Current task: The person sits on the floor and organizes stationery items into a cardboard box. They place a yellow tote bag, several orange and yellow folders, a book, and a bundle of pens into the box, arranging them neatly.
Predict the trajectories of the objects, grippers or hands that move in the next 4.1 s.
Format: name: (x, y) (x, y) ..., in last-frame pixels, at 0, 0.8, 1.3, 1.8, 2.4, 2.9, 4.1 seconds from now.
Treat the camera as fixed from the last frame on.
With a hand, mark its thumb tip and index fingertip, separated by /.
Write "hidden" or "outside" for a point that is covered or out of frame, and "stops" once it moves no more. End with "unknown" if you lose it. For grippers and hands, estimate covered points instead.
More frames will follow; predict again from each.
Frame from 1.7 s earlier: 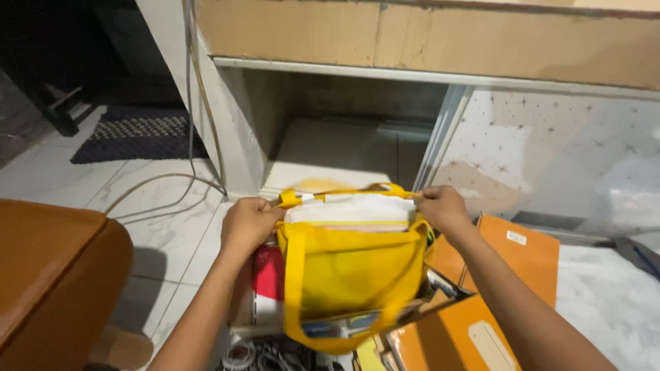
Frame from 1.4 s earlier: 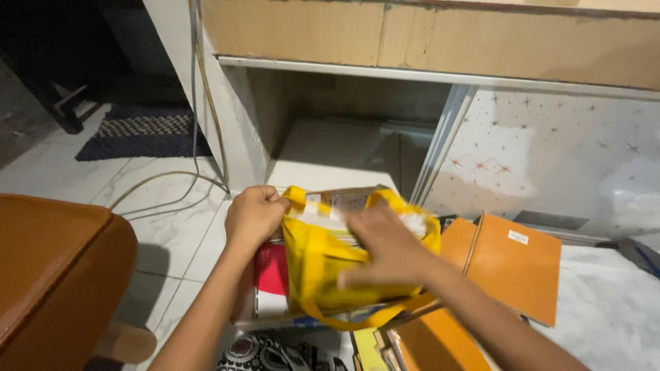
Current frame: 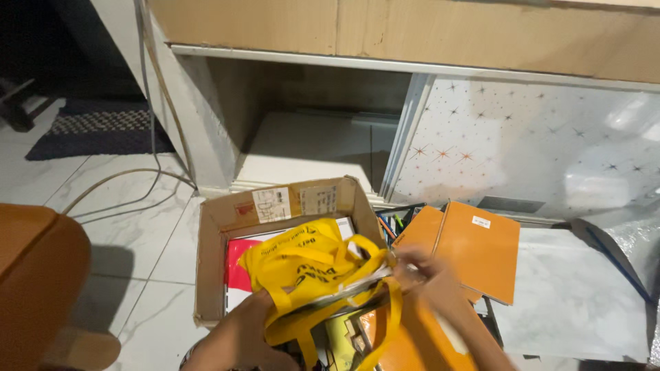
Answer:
yellow tote bag: (315, 276) (310, 271) (308, 269) (297, 259) (303, 266) (314, 266) (306, 260)
orange notebook with small sticker: (477, 250) (490, 235) (404, 319) (369, 324) (368, 273) hidden (335, 277)
orange notebook with white label: hidden (466, 252) (466, 252) (466, 252) (466, 252) (479, 239) (387, 334)
left hand: (296, 363)/(308, 298) (331, 290)/(323, 281) (299, 253)/(296, 254) (312, 259)/(309, 257) (311, 268)/(307, 266) (326, 300)/(319, 289) (321, 260)/(319, 263)
right hand: (394, 274)/(394, 256) (539, 259)/(541, 255) (460, 312)/(445, 315) (437, 307)/(422, 306) (428, 258)/(413, 263) (464, 256)/(495, 255) (463, 332)/(460, 330)

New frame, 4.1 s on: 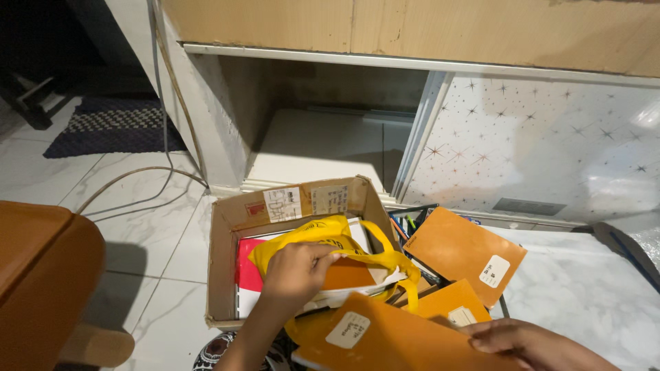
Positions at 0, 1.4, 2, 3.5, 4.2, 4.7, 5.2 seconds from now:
yellow tote bag: (320, 258) (320, 265) (320, 260) (322, 275) (315, 276) (321, 277) (339, 254)
orange notebook with cream label: (464, 254) (461, 244) (506, 217) hidden hidden hidden hidden
stack of bright orange notebooks: (452, 307) (452, 307) (452, 307) (445, 342) (564, 299) stops
left hand: (335, 259)/(333, 261) (334, 290)/(329, 293) (328, 267)/(323, 280) (319, 284)/(327, 284) (323, 302)/(328, 300) (275, 316)/(276, 291) (272, 212)/(262, 207)
right hand: (480, 338)/(476, 336) (472, 256)/(499, 260) (564, 246)/(570, 237) (477, 337)/(491, 331) (576, 319)/(618, 301) (410, 257)/(409, 255) (410, 183)/(409, 188)

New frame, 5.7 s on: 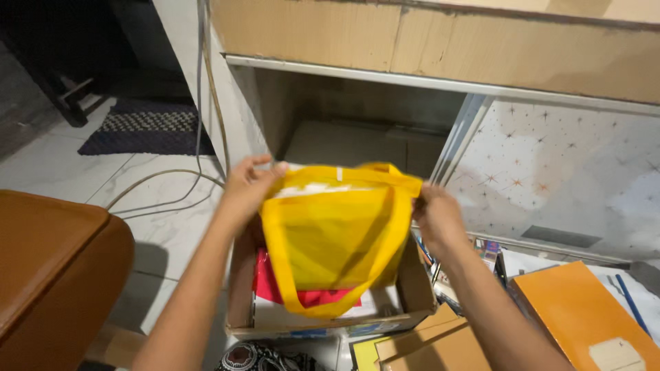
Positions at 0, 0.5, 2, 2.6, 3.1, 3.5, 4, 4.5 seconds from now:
yellow tote bag: (338, 235) (349, 233) (326, 243) stops
cardboard box: (328, 273) (328, 273) (321, 253) (311, 234) stops
stack of tan notebooks: (438, 350) (438, 350) (438, 350) (438, 350) (444, 361) (451, 368) (448, 350) (348, 222)
left hand: (282, 169)/(271, 158) (318, 222)/(284, 198) (316, 305)/(323, 292) (293, 271)/(293, 256) (399, 366)/(386, 321) (406, 369)/(400, 363) (399, 357)/(392, 348) (330, 220)/(329, 223)
right hand: (426, 176)/(412, 179) (387, 244)/(405, 204) (421, 267)/(442, 251) (387, 276)/(392, 254) (459, 359)/(471, 348) outside/(492, 352) (455, 366)/(484, 328) (359, 215)/(381, 188)

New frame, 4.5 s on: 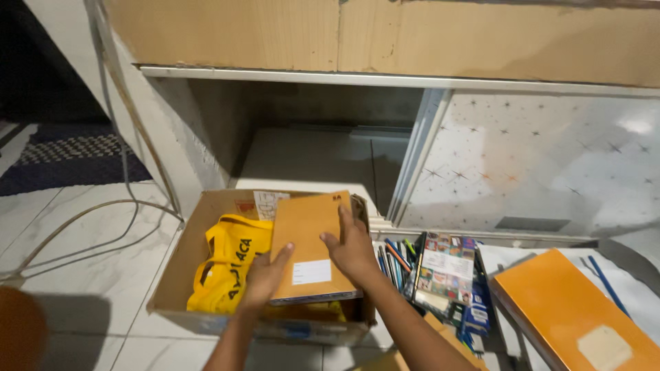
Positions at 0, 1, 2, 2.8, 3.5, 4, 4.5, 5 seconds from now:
stack of bright orange notebooks: (575, 314) (576, 315) (256, 244) (251, 278) (255, 274) (248, 280) stops
stack of tan notebooks: (313, 247) (324, 275) (322, 273) (322, 273) (322, 273) (322, 273) (322, 273) hidden
tan notebook with white label: (438, 348) (438, 348) (438, 348) (438, 348) (438, 348) outside (379, 284) (328, 275)
left hand: (292, 248)/(293, 250) (333, 301)/(317, 286) (235, 244)/(232, 239) (247, 299)/(213, 264) (247, 286)/(218, 260) outside/(394, 348) (330, 303)/(326, 285) (310, 303)/(290, 281)
right hand: (324, 239)/(345, 204) (516, 311)/(540, 284) (291, 230)/(299, 218) (270, 291)/(292, 263) (281, 290)/(273, 263) outside/(438, 344) outside/(451, 368) outside/(505, 358)

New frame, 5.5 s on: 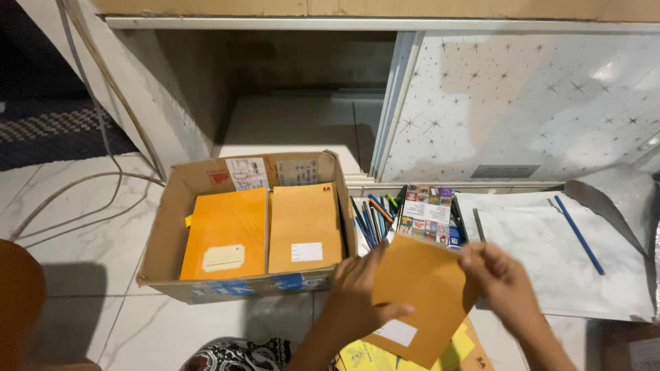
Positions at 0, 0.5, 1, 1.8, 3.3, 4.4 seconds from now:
tan notebook with white label: (421, 299) (304, 230) (309, 230) (292, 224) stops
yellow notebook: (387, 356) (378, 323) (387, 319) (232, 223) (243, 228) (217, 232)
yellow notebook: hidden hidden hidden (392, 335) (443, 291) (440, 220)
left hand: (380, 283)/(376, 254) (289, 228)/(274, 206) (296, 234)/(272, 211) (221, 237)/(207, 219) (240, 255)/(202, 235) (281, 231)/(286, 220)
right hand: (466, 261)/(460, 262) (401, 328)/(426, 294) (410, 320)/(434, 293) (401, 276)/(418, 250) (491, 292)/(493, 282) (467, 292)/(479, 276)

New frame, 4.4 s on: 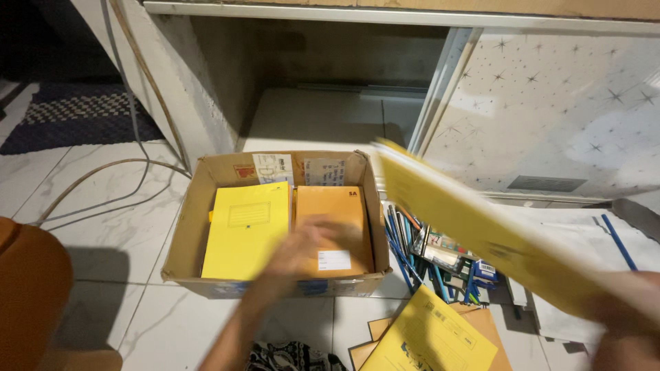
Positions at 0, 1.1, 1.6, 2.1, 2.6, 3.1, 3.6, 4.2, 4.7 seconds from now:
yellow notebook: (495, 237) (252, 232) (253, 234) (243, 234) hidden hidden hidden hidden hidden
yellow notebook: (431, 335) (430, 336) (431, 346) (407, 248) (253, 215) (247, 229) stops
tan notebook with white label: hidden hidden hidden (414, 351) (414, 351) (439, 346) (440, 350) (333, 215) (330, 232)
tan notebook with white label: hidden hidden hidden hidden hidden hidden hidden (438, 359) (444, 347)
left hand: (311, 234)/(317, 223) (263, 258)/(239, 218) (269, 271)/(247, 223) (357, 291)/(331, 226) (238, 224)/(231, 208) (295, 218)/(269, 190) (327, 239)/(314, 215) (303, 230)/(304, 213) (309, 258)/(296, 223)
right hand: (516, 317)/(530, 301) (426, 352)/(422, 327) (417, 360)/(401, 321) (426, 233)/(430, 219) (412, 262)/(401, 253) (406, 346)/(403, 325) (421, 358)/(405, 329) (418, 245)/(415, 225) (435, 360)/(420, 318)

